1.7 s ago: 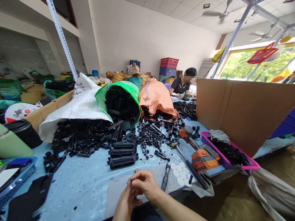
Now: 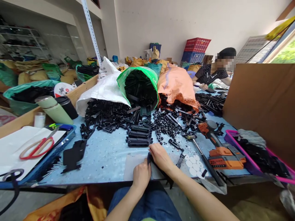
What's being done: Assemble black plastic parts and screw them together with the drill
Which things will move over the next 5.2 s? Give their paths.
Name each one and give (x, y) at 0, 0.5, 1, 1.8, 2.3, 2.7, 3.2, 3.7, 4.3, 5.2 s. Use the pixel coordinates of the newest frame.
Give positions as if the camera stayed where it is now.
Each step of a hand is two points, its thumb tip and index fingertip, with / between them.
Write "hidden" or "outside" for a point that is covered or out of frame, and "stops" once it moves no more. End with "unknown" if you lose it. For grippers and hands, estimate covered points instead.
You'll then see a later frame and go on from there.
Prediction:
black plastic bar with hinged arm: (158, 165) (153, 160) (154, 159) (154, 159) (156, 161) (159, 165) (158, 165) (160, 166) (159, 165) (157, 164)
short black plastic link: (149, 160) (141, 156) (142, 156) (143, 157) (122, 153) (138, 165) (143, 161) (146, 163) (149, 166) (148, 170)
left hand: (148, 163)/(148, 160) (140, 159)/(140, 157) (144, 156)/(146, 153) (141, 158)/(142, 154) (126, 152)/(125, 152) (143, 153)/(146, 156) (145, 151)/(149, 152) unknown
right hand: (150, 148)/(149, 149) (151, 160)/(149, 153) (152, 161)/(153, 151) (150, 163)/(154, 155) (152, 160)/(155, 155) (157, 153)/(156, 153) (157, 154)/(157, 155) (158, 152)/(157, 154) (156, 156)/(156, 158) (154, 158)/(154, 162)

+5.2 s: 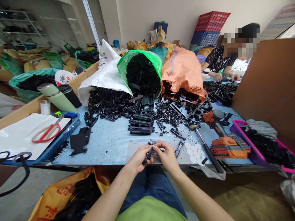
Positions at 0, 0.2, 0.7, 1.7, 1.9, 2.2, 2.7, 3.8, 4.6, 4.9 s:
black plastic bar with hinged arm: (157, 151) (156, 150) (156, 149) (155, 149) (155, 149) (158, 149) (160, 149) (162, 155) (161, 155) (159, 155)
short black plastic link: (148, 156) (148, 156) (149, 157) (149, 156) (148, 157) (143, 150) (143, 151) (148, 149) (150, 151) (153, 150)
left hand: (154, 146)/(155, 148) (154, 147)/(156, 148) (155, 146)/(155, 154) (152, 146)/(152, 159) (150, 147)/(151, 159) (144, 143)/(148, 147) (144, 141)/(149, 142) (152, 149)/(153, 147) (154, 151)/(155, 142) (153, 151)/(155, 139)
right hand: (155, 145)/(154, 149) (154, 146)/(156, 143) (156, 144)/(155, 144) (152, 145)/(151, 144) (152, 145)/(149, 145) (152, 148)/(156, 143) (153, 138)/(149, 134) (157, 147)/(153, 135) (159, 153)/(157, 137) (158, 154)/(160, 138)

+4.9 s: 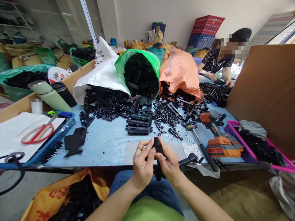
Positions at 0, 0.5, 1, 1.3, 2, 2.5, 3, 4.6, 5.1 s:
black plastic bar with hinged arm: (159, 156) (157, 153) (158, 156) (180, 146) (152, 155) (152, 155) (150, 154) (163, 173) hidden
short black plastic link: (152, 150) (152, 146) (149, 149) (146, 152) (140, 158) (140, 158) (140, 159) hidden hidden
left hand: (152, 152)/(155, 140) (150, 145)/(153, 135) (146, 136)/(149, 129) (137, 134)/(141, 131) (136, 144)/(137, 140) (163, 132)/(162, 133) (138, 140)/(139, 145) (146, 183)/(160, 161) (145, 138)/(144, 130)
right hand: (157, 155)/(159, 138) (155, 150)/(158, 134) (159, 139)/(152, 136) (178, 132)/(163, 136) (160, 136)/(158, 132) (169, 130)/(167, 128) (160, 140)/(158, 139) (163, 158)/(148, 145) (142, 104)/(143, 103)

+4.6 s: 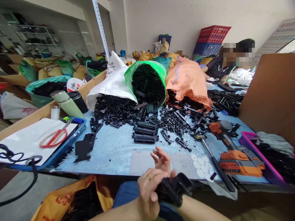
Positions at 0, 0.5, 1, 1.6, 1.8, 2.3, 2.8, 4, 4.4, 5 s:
long black plastic bar: hidden hidden hidden (157, 145) (170, 158) (167, 160) (167, 165) (164, 160) (154, 160) (150, 161)
short black plastic link: hidden hidden hidden (139, 141) (150, 154) (150, 155) (157, 156) hidden hidden hidden
forked black plastic arm: hidden hidden hidden hidden hidden hidden (186, 120) (187, 115) (189, 115) (178, 169)
left hand: (155, 199)/(168, 175) (152, 147)/(150, 138) (122, 118)/(123, 114) (140, 140)/(140, 135) (146, 159)/(147, 151) (152, 156)/(152, 150) (157, 157)/(160, 149) (159, 160)/(165, 157) (153, 159)/(154, 151) (168, 172)/(164, 158)
right hand: (171, 171)/(155, 156) (148, 111)/(150, 110) (140, 106)/(139, 106) (160, 146)/(159, 138) (173, 162)/(174, 151) (166, 155)/(163, 148) (167, 154)/(161, 150) (186, 120)/(187, 116) (183, 122)/(186, 120) (173, 172)/(176, 168)

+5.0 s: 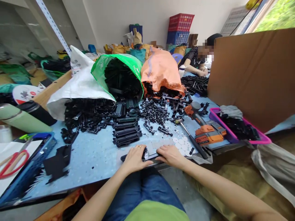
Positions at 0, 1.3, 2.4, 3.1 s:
long black plastic bar: (134, 155) (143, 151) (143, 151) (140, 154)
left hand: (151, 161)/(147, 148) (128, 143)/(128, 147) (134, 145)/(132, 146) (140, 157)/(138, 163)
right hand: (156, 159)/(159, 155) (163, 125)/(164, 125) (151, 154)/(147, 147) (135, 153)/(129, 151)

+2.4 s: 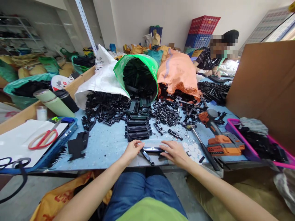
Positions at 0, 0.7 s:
left hand: (145, 142)/(142, 142) (149, 155)/(146, 161)
right hand: (161, 154)/(158, 147) (146, 150)/(139, 147)

